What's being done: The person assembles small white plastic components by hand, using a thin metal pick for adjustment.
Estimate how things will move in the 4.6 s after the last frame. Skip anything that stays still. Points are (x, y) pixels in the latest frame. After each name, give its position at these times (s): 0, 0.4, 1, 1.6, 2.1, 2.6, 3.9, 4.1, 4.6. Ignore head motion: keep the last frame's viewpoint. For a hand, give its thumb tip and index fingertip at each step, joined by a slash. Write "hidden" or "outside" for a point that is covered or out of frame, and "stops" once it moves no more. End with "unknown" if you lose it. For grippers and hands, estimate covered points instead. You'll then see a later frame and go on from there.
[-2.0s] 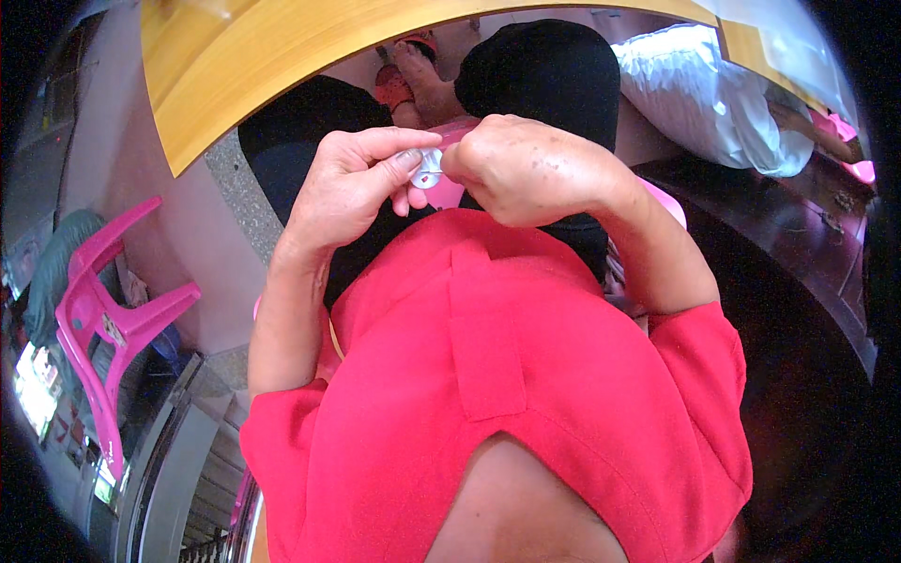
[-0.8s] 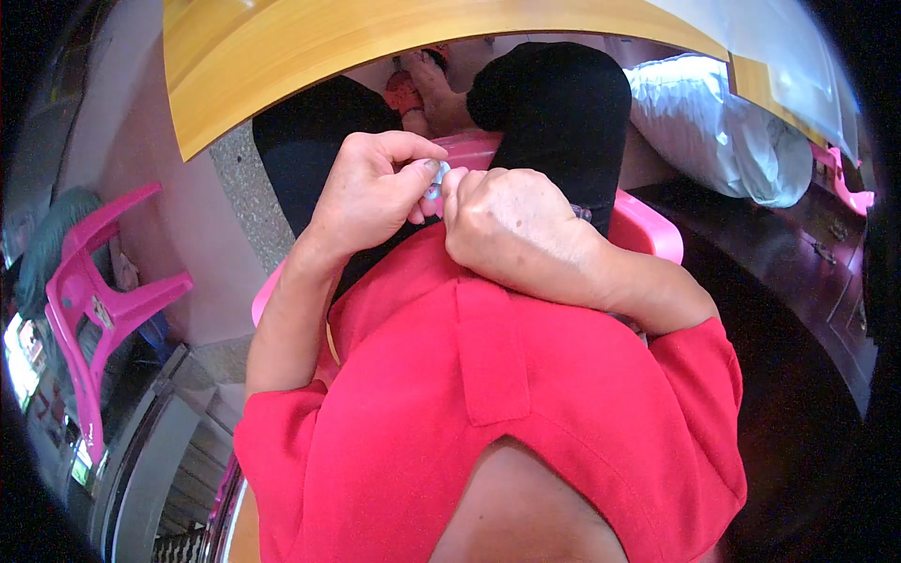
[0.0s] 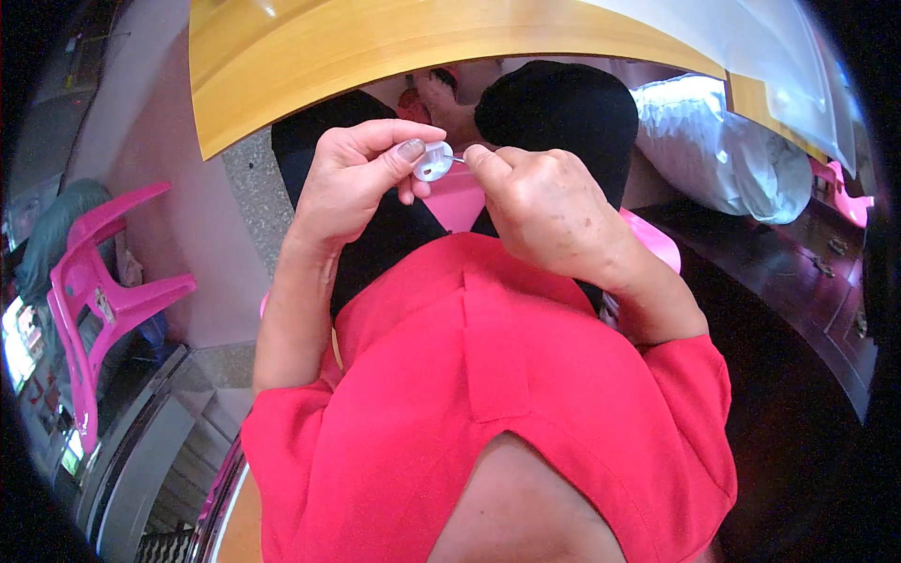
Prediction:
thin metal pick: (459, 160) (450, 172) (458, 178) (445, 158) (458, 129) (471, 93) (363, 291) (356, 309) (356, 307)
small round white plastic component: (434, 160) (443, 165) (454, 171) (424, 134) hidden hidden hidden hidden hidden
small round white plastic component: hidden hidden hidden outside outside outside (329, 292) (338, 297) (341, 298)
left hand: (421, 146)/(441, 138) (434, 154)/(453, 143) (449, 157)/(462, 149) (408, 120)/(418, 113) unknown
right hand: (500, 189)/(488, 166) (495, 203)/(485, 179) (499, 215)/(494, 194) (490, 194)/(484, 168) (495, 167)/(497, 155) (504, 131)/(500, 115) (408, 305)/(373, 291) (401, 327)/(374, 310) (389, 317)/(357, 305)

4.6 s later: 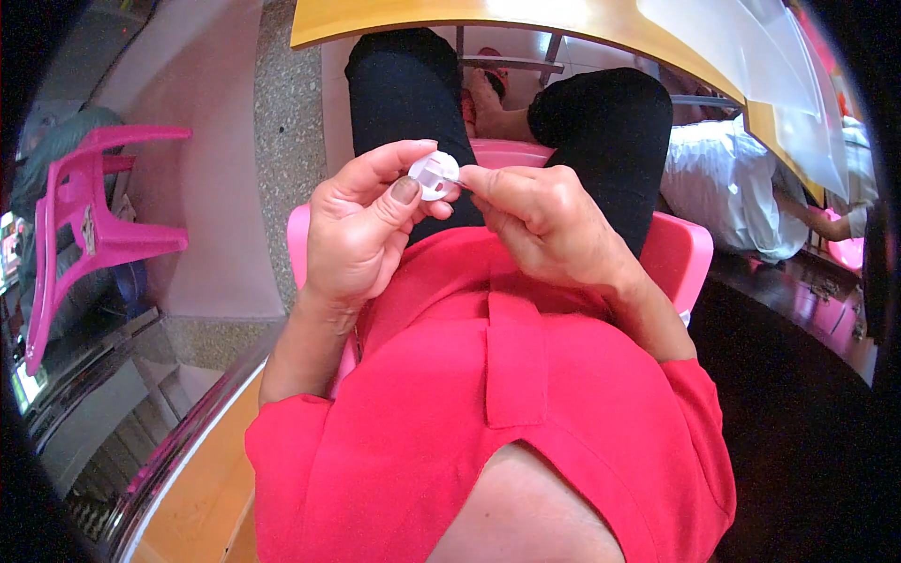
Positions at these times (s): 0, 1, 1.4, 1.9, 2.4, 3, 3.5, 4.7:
thin metal pick: (456, 183) (456, 161) (455, 168) (457, 179) (461, 170) (452, 174) (452, 166) hidden
right hand: (488, 204)/(462, 177) (496, 195)/(473, 159) (490, 206)/(481, 185) (497, 208)/(485, 195) (497, 204)/(489, 188) (476, 193)/(469, 194) (464, 181)/(456, 194) (466, 212)/(474, 196)

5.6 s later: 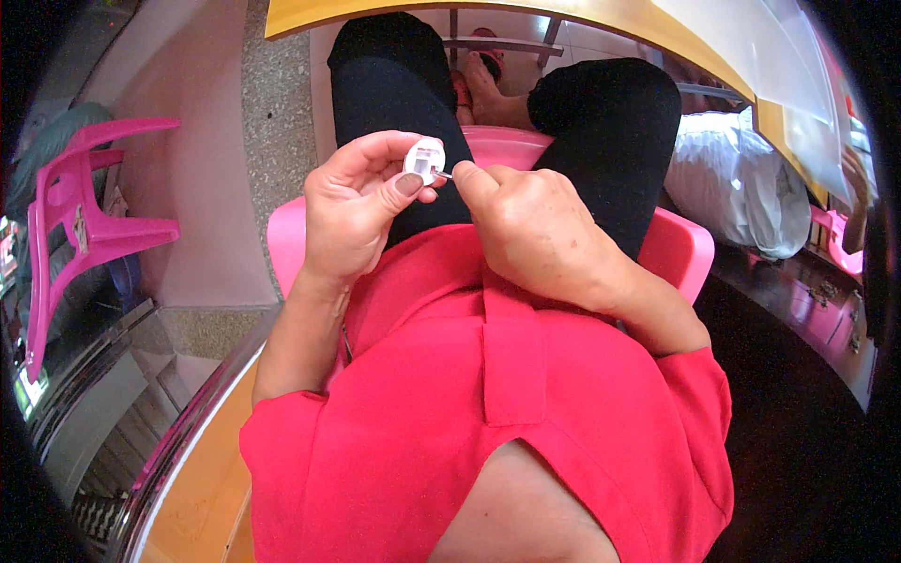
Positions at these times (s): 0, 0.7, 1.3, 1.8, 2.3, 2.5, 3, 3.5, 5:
thin metal pick: (445, 175) (441, 164) (475, 153) (503, 144) (519, 120) (515, 125) (514, 129) (520, 127) (439, 98)
small round white plastic component: (425, 160) (429, 165) (436, 182) (428, 103) hidden hidden hidden hidden hidden
small round white plastic component: hidden hidden hidden hidden outside outside outside outside (403, 130)
left hand: (419, 179)/(420, 139) (421, 178)/(426, 144) (431, 191)/(435, 161) (414, 106)/(415, 70) unknown
right hand: (484, 209)/(482, 190) (481, 195)/(479, 175) (477, 198)/(488, 185) (544, 176)/(547, 172) (553, 150)/(547, 154) (551, 158)/(547, 159) (548, 167)/(551, 163) (549, 156)/(553, 160) (444, 132)/(432, 120)

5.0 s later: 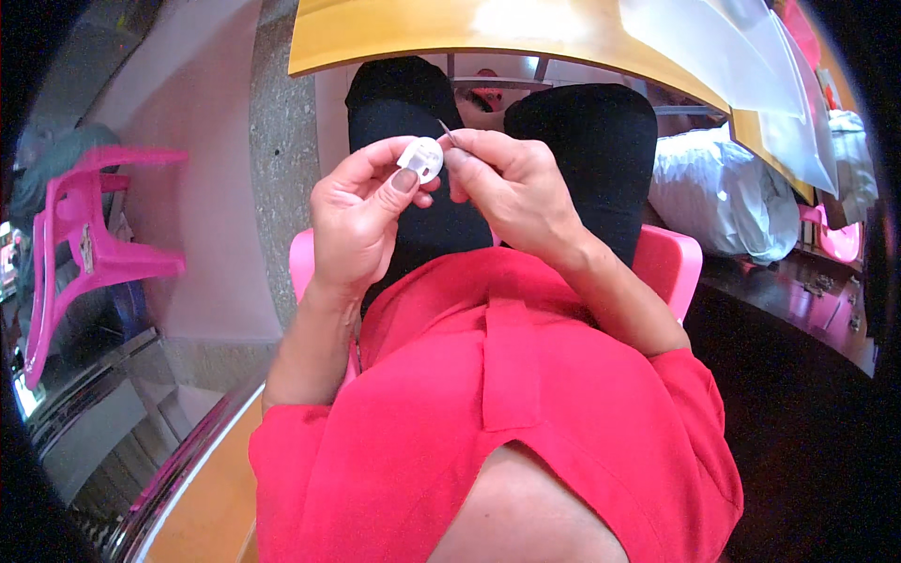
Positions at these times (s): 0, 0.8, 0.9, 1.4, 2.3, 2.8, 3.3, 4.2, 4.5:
thin metal pick: (448, 134) (442, 181) (443, 179) (447, 174) (447, 170) (450, 168) (453, 167) (451, 174) (453, 180)
small round white plastic component: (421, 159) (423, 163) (425, 164) (427, 161) (427, 164) (434, 161) (442, 168) (440, 171) (446, 178)
left hand: (415, 175)/(417, 140) (412, 172)/(425, 140) (415, 172)/(426, 139) (416, 175)/(422, 136) (419, 178)/(421, 142) (429, 177)/(428, 142) (434, 183)/(436, 148) (434, 187)/(438, 152) (438, 194)/(445, 160)
right hand: (453, 162)/(442, 152) (471, 204)/(450, 177) (470, 204)/(451, 179) (463, 192)/(447, 187) (461, 181)/(442, 201) (479, 196)/(463, 166) (484, 197)/(465, 165) (480, 206)/(472, 193) (482, 211)/(483, 199)

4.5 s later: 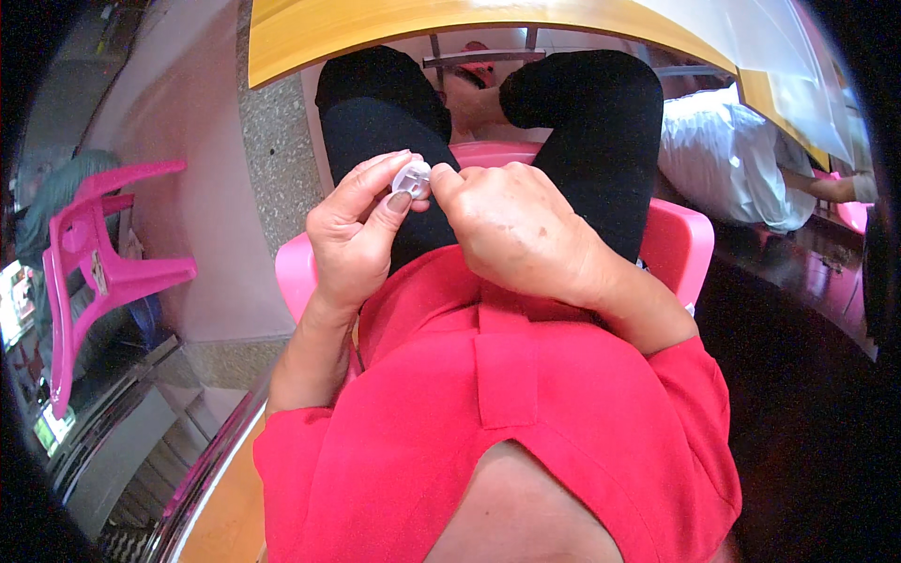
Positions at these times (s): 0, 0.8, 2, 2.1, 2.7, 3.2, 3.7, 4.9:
small round white plastic component: (412, 179) (415, 175) (400, 163) (398, 163) (405, 172) (415, 182) (410, 168) (398, 159)
left hand: (408, 195)/(411, 158) (409, 189)/(411, 150) (402, 182)/(392, 139) (402, 182)/(393, 141) (409, 193)/(405, 154) (414, 198)/(419, 169) (403, 179)/(405, 156) (390, 175)/(392, 149)
right hand: (457, 209)/(459, 194) (476, 205)/(465, 195) (438, 189)/(433, 204) (436, 189)/(431, 204) (454, 209)/(453, 200) (458, 219)/(459, 204) (473, 209)/(473, 189) (468, 205)/(463, 190)

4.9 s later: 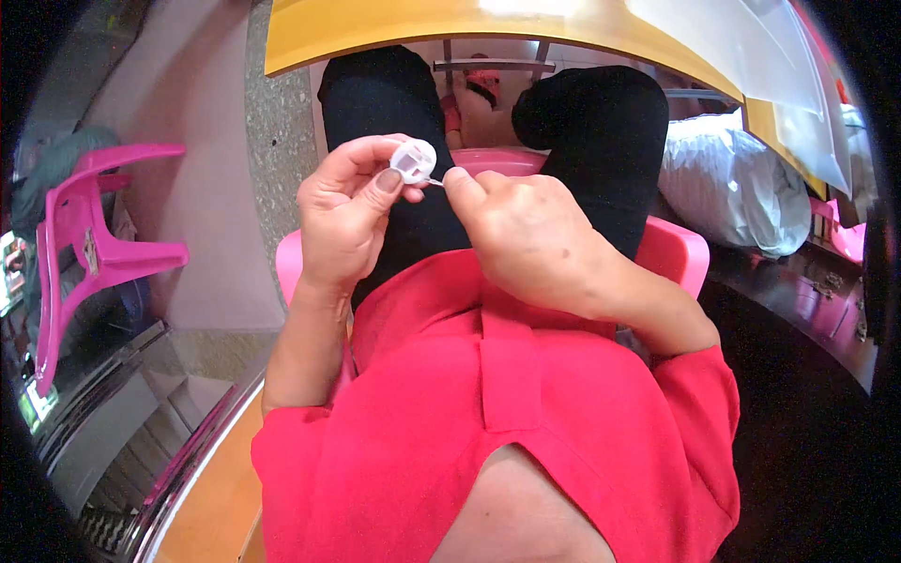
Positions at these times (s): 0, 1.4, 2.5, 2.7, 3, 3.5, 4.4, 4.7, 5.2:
thin metal pick: (435, 182) (451, 181) (511, 126) (503, 133) (508, 136) (514, 117) (470, 122) (471, 163) (418, 233)
small round white plastic component: (412, 160) (442, 173) hidden hidden hidden hidden hidden hidden hidden
small round white plastic component: hidden hidden outside outside outside outside (468, 168) (458, 219) (376, 259)
left hand: (403, 176)/(407, 149) (426, 175)/(438, 157) outside outside outside outside (449, 185)/(456, 151) (441, 220)/(453, 182) (368, 271)/(375, 224)
right hand: (479, 212)/(475, 197) (500, 206)/(493, 194) (535, 164)/(539, 161) (533, 171)/(535, 169) (541, 169)/(537, 165) (544, 147)/(538, 140) (484, 156)/(476, 155) (464, 203)/(459, 186) (446, 266)/(425, 239)

